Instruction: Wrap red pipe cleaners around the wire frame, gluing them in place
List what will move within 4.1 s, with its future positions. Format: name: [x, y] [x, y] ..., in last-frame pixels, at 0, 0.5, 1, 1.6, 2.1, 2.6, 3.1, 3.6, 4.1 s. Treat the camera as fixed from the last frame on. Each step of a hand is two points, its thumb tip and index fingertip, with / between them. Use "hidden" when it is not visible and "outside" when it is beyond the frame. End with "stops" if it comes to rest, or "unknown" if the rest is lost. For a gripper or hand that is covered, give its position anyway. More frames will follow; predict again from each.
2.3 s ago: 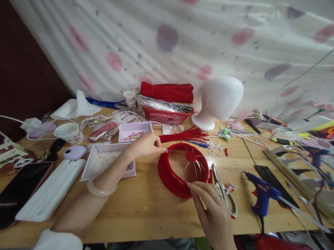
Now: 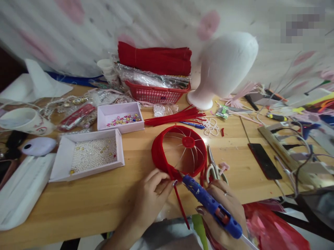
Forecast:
blue hot glue gun: [210, 203] [208, 203] [206, 202] [208, 201] [232, 180] [247, 168] stops
long red pipe cleaner: [182, 206] [181, 206] [181, 206] [182, 206] [187, 209] [204, 216] [200, 199] [199, 182] [196, 178]
left hand: [171, 180]/[172, 184] [171, 180]/[173, 184] [170, 179]/[173, 184] [170, 180]/[173, 184] [172, 181]/[173, 189] [180, 180]/[176, 188] [179, 178]/[180, 188] [162, 178]/[167, 170] [163, 174]/[171, 160]
right hand: [198, 202]/[207, 208] [196, 202]/[205, 207] [195, 200]/[200, 202] [196, 199]/[199, 197] unknown

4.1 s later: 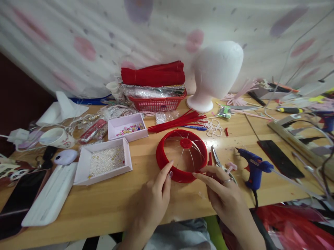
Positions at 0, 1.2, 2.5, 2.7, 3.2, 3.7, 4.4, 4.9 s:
white-handled scissors: [219, 165] [219, 165] [219, 165] [220, 173] [218, 173] outside [207, 210] [200, 199]
long red pipe cleaner: [196, 176] [198, 175] [228, 168] [247, 173] [252, 181] [240, 188] [226, 183] [225, 179]
left hand: [167, 176]/[173, 163] [165, 179]/[169, 164] [187, 176]/[186, 170] [189, 174]/[184, 168] [187, 175]/[184, 168] [186, 174]/[182, 167] [183, 171]/[182, 167] [185, 174]/[183, 169]
right hand: [211, 182]/[193, 176] [207, 179]/[194, 176] [206, 174]/[197, 169] [226, 178]/[220, 175] [226, 180]/[230, 186] outside [215, 230]/[205, 222] [199, 206]/[198, 206]

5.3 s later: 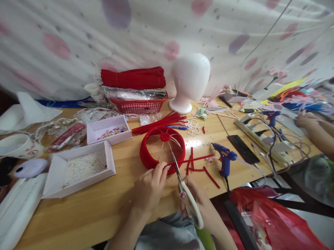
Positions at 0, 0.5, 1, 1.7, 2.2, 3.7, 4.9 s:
white-handled scissors: [183, 189] [183, 186] [184, 185] [188, 184] [194, 184] [191, 191] [188, 185]
long red pipe cleaner: [195, 159] [193, 157] [186, 178] stops
right hand: [176, 192]/[181, 194] [171, 191]/[182, 192] [173, 191]/[185, 190] [177, 193]/[190, 189] [184, 192]/[197, 190] [189, 198]/[197, 206] [185, 190]/[194, 197]

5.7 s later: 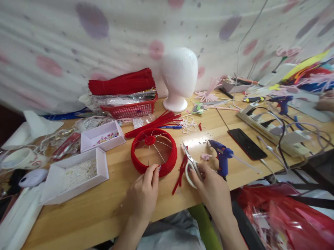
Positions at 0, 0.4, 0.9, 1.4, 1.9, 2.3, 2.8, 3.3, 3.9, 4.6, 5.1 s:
blue hot glue gun: [222, 153] [222, 153] [222, 153] [222, 153] [222, 153] [222, 153] [222, 153] [224, 151] [211, 196] [184, 187] [184, 185]
left hand: [157, 168]/[156, 166] [153, 169]/[155, 166] [153, 170]/[155, 166] [153, 169]/[156, 166] [153, 171]/[155, 166] [154, 171]/[155, 165] [155, 169]/[153, 165] [152, 170]/[152, 166] stops
right hand: [191, 169]/[195, 173] [190, 170]/[190, 168] [164, 165]/[168, 172] [194, 143]/[191, 156] [198, 136]/[199, 124] [201, 155]/[197, 176] [226, 171]/[226, 170] [216, 147]/[214, 152] [198, 197]/[199, 194] [177, 187]/[184, 194] [178, 186]/[185, 192]

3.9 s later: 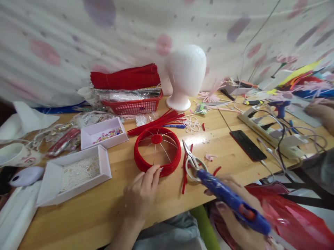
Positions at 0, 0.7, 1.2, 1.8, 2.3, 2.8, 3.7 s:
blue hot glue gun: [231, 199] [198, 189] [198, 187] [205, 189] [245, 170] [235, 151] [241, 155]
right hand: [212, 199]/[210, 195] [187, 188]/[194, 195] [187, 187]/[194, 193] [193, 189]/[197, 191] [233, 165]/[231, 169] [225, 151]/[227, 155] [192, 171]/[187, 167]

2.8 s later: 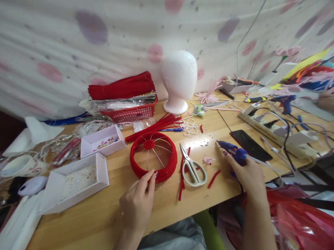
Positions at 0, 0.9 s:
right hand: [223, 152]/[227, 156] [185, 176]/[180, 172]

